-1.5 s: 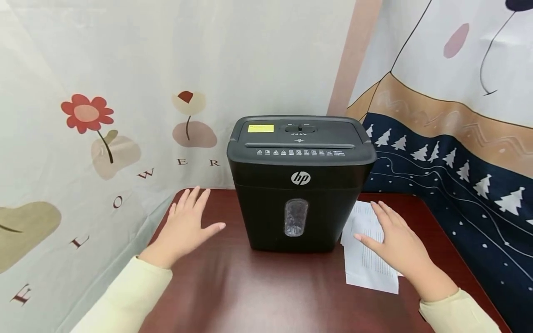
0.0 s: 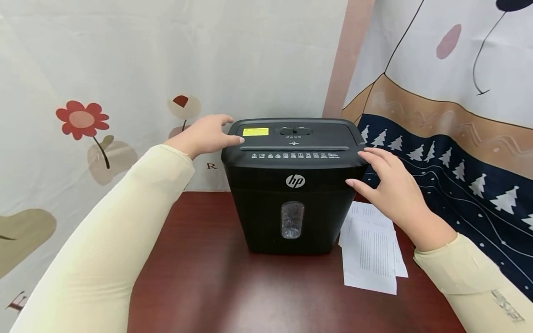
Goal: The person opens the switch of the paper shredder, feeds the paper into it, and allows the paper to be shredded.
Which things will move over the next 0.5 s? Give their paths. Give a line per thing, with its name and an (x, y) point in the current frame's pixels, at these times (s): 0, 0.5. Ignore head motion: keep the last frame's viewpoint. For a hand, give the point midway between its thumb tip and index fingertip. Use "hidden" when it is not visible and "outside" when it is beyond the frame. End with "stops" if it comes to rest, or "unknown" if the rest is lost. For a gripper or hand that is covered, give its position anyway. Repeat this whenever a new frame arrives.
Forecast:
left hand: (230, 129) (246, 124)

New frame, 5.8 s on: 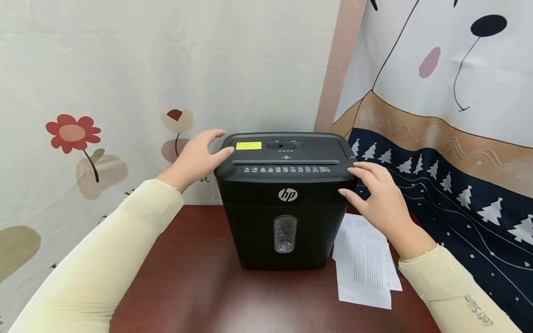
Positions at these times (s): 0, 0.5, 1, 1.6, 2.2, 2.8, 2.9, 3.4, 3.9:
left hand: (221, 141) (215, 162) (221, 179) stops
right hand: (340, 182) (350, 184) (357, 188) (363, 199) (368, 213) (375, 232) (376, 235) (380, 250) (380, 260)

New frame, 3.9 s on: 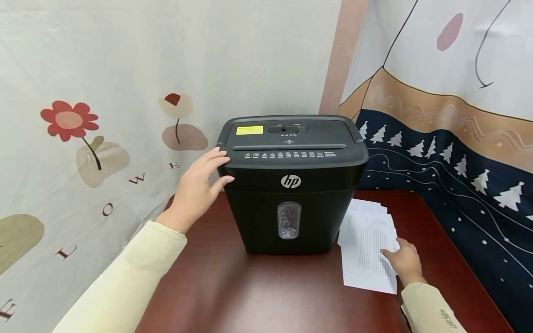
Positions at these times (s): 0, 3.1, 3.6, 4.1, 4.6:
printed white paper sheet: (368, 253) (369, 254) (371, 254) (372, 250) (376, 242)
right hand: (386, 248) (390, 259) (390, 257) (391, 253) (395, 246)

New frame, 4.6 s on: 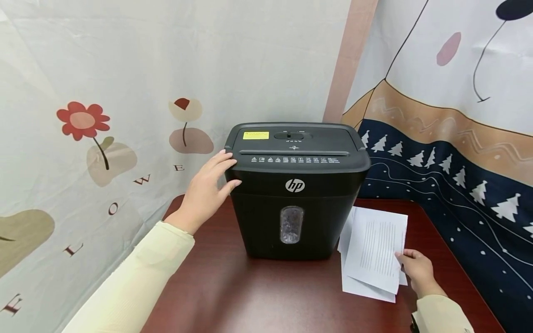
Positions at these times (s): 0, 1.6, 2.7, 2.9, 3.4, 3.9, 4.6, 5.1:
printed white paper sheet: (376, 248) (397, 223) (415, 212) (415, 208) (385, 202) (352, 202) (329, 186) (325, 169)
left hand: (230, 172) (226, 183) (240, 191) (246, 191) (270, 195) (286, 198) (282, 196) (271, 177)
right hand: (394, 253) (413, 234) (439, 222) (437, 220) (409, 211) (378, 207) (357, 194) (347, 180)

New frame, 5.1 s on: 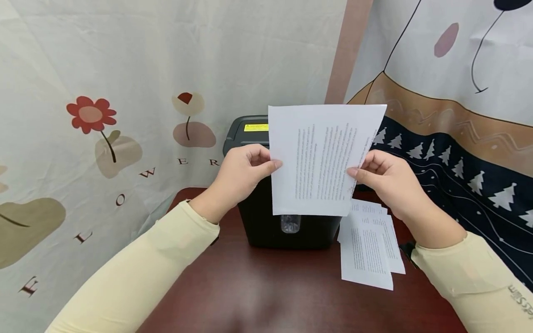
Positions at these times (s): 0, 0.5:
printed white paper sheet: (321, 159) (316, 131)
left hand: (270, 166) (263, 142)
right hand: (342, 170) (339, 145)

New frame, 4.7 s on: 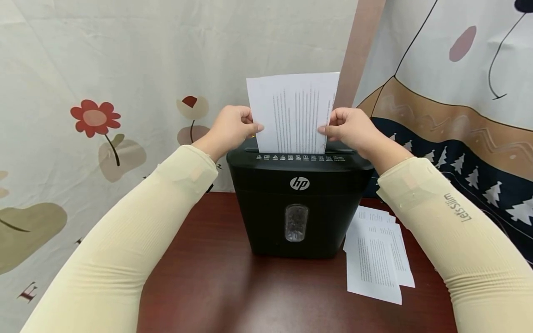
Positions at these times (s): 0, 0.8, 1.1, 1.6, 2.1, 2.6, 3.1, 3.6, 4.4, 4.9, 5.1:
printed white paper sheet: (292, 117) (291, 130) (291, 137) (290, 145) (290, 150) hidden hidden hidden hidden hidden hidden
left hand: (250, 129) (249, 132) (249, 136) (250, 143) (249, 147) (249, 147) (245, 145) (240, 148) (234, 158) (237, 168) (236, 170)
right hand: (313, 129) (314, 133) (316, 136) (315, 141) (314, 147) (317, 144) (328, 139) (347, 139) (384, 148) (388, 163) (391, 172)

